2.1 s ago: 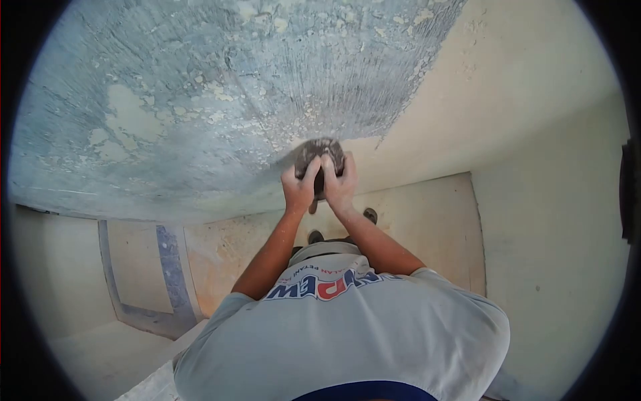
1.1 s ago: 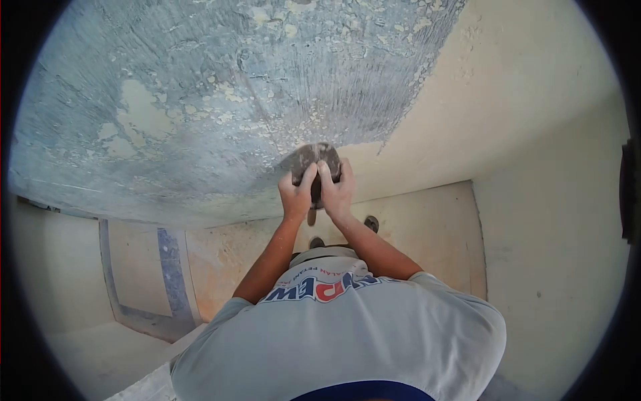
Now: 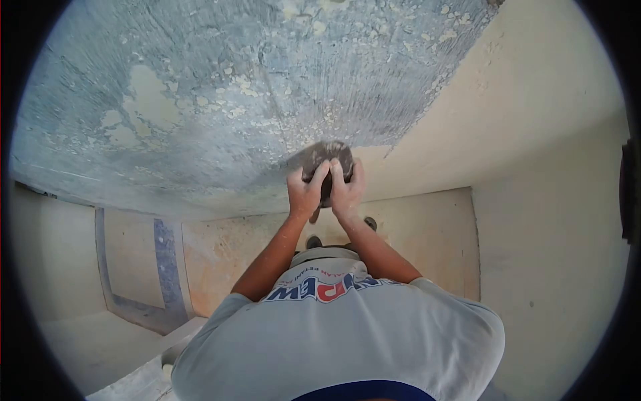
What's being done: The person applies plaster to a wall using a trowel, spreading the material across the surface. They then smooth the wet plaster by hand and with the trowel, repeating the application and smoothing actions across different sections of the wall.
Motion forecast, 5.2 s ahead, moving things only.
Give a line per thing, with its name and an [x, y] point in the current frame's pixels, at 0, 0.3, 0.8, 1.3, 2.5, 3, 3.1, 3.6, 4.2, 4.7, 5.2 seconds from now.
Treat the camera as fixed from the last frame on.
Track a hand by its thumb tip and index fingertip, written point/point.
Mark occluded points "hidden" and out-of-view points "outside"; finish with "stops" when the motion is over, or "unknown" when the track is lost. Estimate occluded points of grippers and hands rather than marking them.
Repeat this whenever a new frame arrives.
dark metal trowel: [327, 169] [329, 166] [329, 172] [328, 177] [319, 178] [320, 169] [319, 174] [319, 177] [318, 178] [315, 179] [311, 173]
left hand: [325, 164]/[325, 164] [325, 165]/[325, 164] [326, 164]/[326, 166] [325, 170]/[325, 169] [315, 174]/[316, 175] [315, 165]/[315, 168] [313, 171]/[314, 173] [317, 172]/[318, 171] [317, 173]/[317, 174] [314, 172]/[315, 169] [309, 167]/[310, 168]
right hand: [334, 161]/[339, 163] [335, 163]/[340, 166] [337, 163]/[341, 167] [335, 169]/[339, 173] [326, 172]/[330, 177] [327, 163]/[333, 169] [325, 167]/[331, 172] [325, 167]/[330, 173] [325, 168]/[331, 174] [322, 168]/[328, 174] [318, 162]/[324, 167]

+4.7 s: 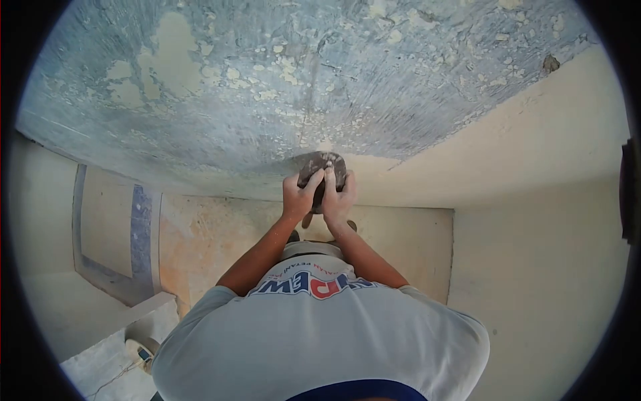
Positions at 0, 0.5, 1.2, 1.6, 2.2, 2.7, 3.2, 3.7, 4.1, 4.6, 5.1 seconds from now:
left hand: [322, 172]/[322, 169] [318, 166]/[317, 167] [316, 166]/[314, 166] [317, 170]/[317, 170] [321, 172]/[321, 172] [318, 167]/[318, 168] [312, 166]/[311, 167] [308, 168]/[307, 169] [309, 164]/[308, 165] [313, 164]/[312, 164] [318, 163]/[316, 164]

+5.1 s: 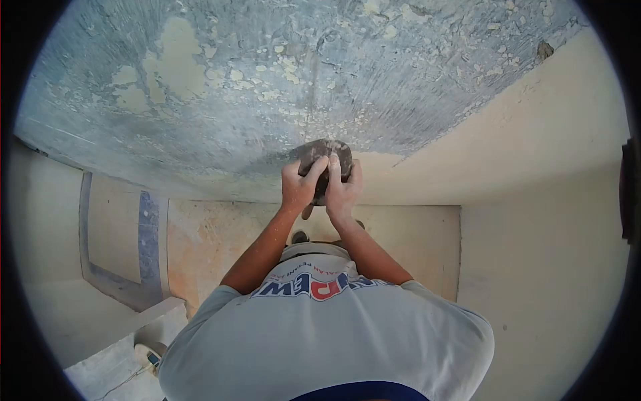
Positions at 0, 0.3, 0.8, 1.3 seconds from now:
dark metal trowel: [324, 167] [322, 167] [328, 166] [337, 180]
left hand: [323, 162]/[321, 162] [320, 163]/[319, 165] [326, 159]/[325, 160] [337, 173]/[335, 175]
right hand: [334, 159]/[336, 167] [331, 160]/[333, 165] [338, 158]/[341, 162] [347, 172]/[350, 176]

